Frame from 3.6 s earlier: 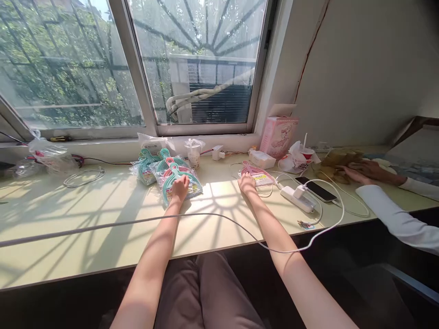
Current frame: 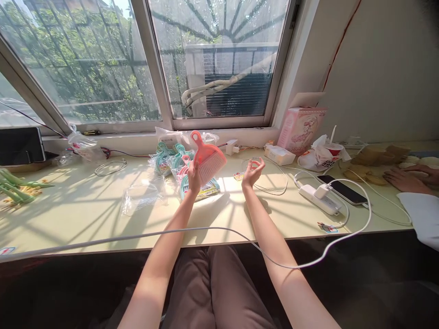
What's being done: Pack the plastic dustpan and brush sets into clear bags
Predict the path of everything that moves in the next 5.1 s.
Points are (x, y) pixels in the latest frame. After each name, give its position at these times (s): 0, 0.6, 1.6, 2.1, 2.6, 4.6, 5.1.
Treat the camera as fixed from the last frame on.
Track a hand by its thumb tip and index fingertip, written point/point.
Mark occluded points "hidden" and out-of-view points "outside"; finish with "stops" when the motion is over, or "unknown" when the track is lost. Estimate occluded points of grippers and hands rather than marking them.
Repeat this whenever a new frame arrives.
pink plastic dustpan: (207, 158) (223, 161) (202, 174) (194, 179) (191, 179) (212, 166) (210, 168)
pink brush with white bristles: (209, 163) (226, 161) (235, 165) (242, 176) (247, 183) (213, 169) (211, 170)
colorful paper label: (241, 176) (241, 176) (241, 176) (241, 176) (241, 176) (241, 176) (245, 154)
left hand: (198, 158)/(203, 160) (219, 170)/(219, 162) unknown
right hand: (250, 162)/(245, 166) (226, 164)/(228, 163) (228, 165)/(234, 164) unknown

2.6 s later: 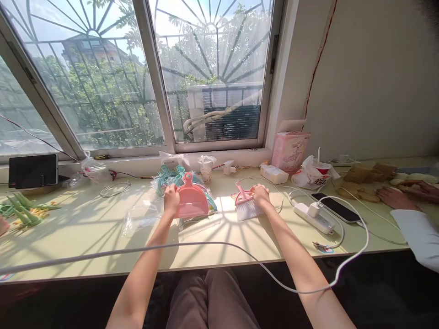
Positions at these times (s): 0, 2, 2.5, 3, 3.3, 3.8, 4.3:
pink plastic dustpan: (191, 199) (211, 186) (209, 188) (209, 188) (209, 188) (213, 189) (219, 187)
pink brush with white bristles: (245, 202) (211, 189) (210, 190) (210, 190) (210, 190) (214, 191) (220, 189)
colorful paper label: (233, 196) (233, 196) (233, 179) (209, 195) (210, 197) (211, 198) (220, 196)
left hand: (179, 189)/(180, 191) (200, 182)/(203, 185) (205, 186)/(204, 187) unknown
right hand: (247, 191)/(250, 193) (241, 185)/(243, 185) (242, 179)/(241, 176) (215, 198)/(214, 189) (216, 194)/(215, 190) (220, 193)/(222, 191) (225, 192)/(227, 190)

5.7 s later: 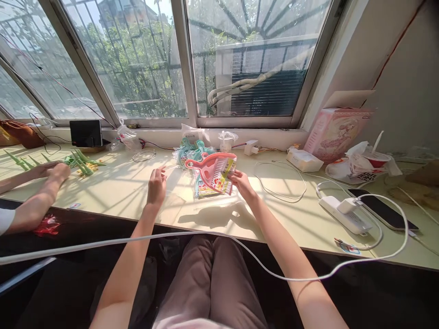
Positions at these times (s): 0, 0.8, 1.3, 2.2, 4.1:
pink plastic dustpan: (215, 171) (218, 163) (226, 160) (248, 156) (240, 162)
pink brush with white bristles: (215, 172) (220, 166) (226, 163) (248, 158) (240, 164)
colorful paper label: (227, 175) (227, 172) (230, 168) (249, 164) (239, 170)
clear plastic bag: (165, 176) (208, 166) (225, 161) (247, 157) (239, 164)
left hand: (164, 178)/(168, 169) (216, 167)/(221, 169) unknown
right hand: (227, 176)/(226, 173) (227, 172)/(228, 170) (233, 168)/(235, 168) (250, 167)/(253, 165) (252, 165)/(254, 164)

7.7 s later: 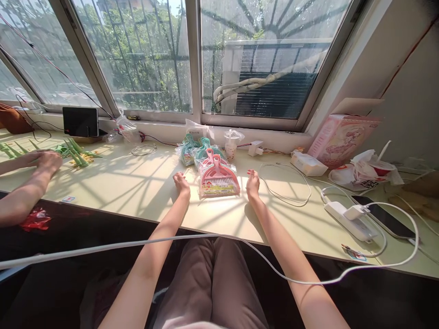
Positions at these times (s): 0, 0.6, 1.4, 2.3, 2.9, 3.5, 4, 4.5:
pink plastic dustpan: (219, 178) (219, 178) (240, 161) (231, 156) (235, 161) (245, 157) (232, 159) (239, 166)
pink brush with white bristles: (219, 180) (219, 180) (240, 164) (232, 160) (235, 163) (245, 160) (232, 163) (239, 170)
colorful paper label: (219, 189) (220, 189) (239, 175) (235, 169) (243, 172) (251, 168) (279, 170) (287, 186)
clear plastic bag: (219, 180) (219, 180) (240, 166) (231, 161) (219, 163) (125, 187) stops
right hand: (253, 171)/(247, 171) (239, 177)/(237, 177) (260, 164)/(258, 160) (239, 169)/(241, 173) (244, 168)/(249, 170) (251, 166)/(257, 171) (280, 165)/(279, 177) (260, 163)/(259, 163)

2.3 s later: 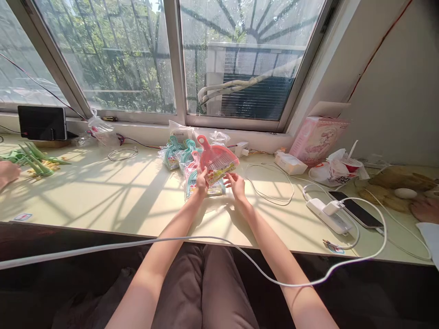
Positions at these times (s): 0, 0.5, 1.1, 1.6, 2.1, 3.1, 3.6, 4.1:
pink plastic dustpan: (217, 159) (221, 164) (231, 159) (218, 162) (225, 169) (231, 161) (157, 166) (151, 196)
pink brush with white bristles: (218, 163) (221, 166) (231, 162) (219, 166) (225, 173) (233, 164) (262, 184) (254, 197)
colorful paper label: (222, 172) (229, 175) (237, 171) (264, 172) (272, 187) stops
clear plastic bag: (217, 164) (204, 166) (95, 200) stops
left hand: (208, 164)/(207, 160) (195, 159)/(199, 153) (204, 159)/(213, 158) (210, 164)/(209, 161) (217, 165)/(218, 165) (222, 161)/(223, 158) (139, 158)/(138, 160) (142, 192)/(137, 191)
right hand: (226, 172)/(227, 176) (230, 171)/(235, 173) (237, 169)/(243, 173) (264, 166)/(264, 178) (245, 165)/(245, 165) (227, 159)/(232, 160) (259, 174)/(265, 176) (251, 192)/(258, 191)

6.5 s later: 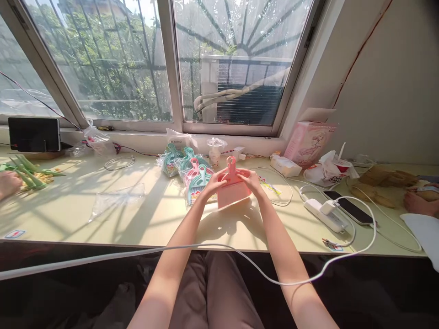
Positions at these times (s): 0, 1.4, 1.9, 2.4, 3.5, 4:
pink plastic dustpan: (233, 189) (227, 171) (218, 168) hidden (227, 169) (228, 170)
pink brush with white bristles: (233, 186) (227, 175) (218, 171) hidden (228, 172) (228, 172)
colorful paper label: (270, 188) (270, 188) (268, 180) (265, 171) (232, 176) (234, 176)
left hand: (233, 179)/(234, 171) (217, 167)/(220, 169) (207, 162)/(211, 160) unknown
right hand: (233, 172)/(234, 170) (256, 171)/(259, 170) unknown

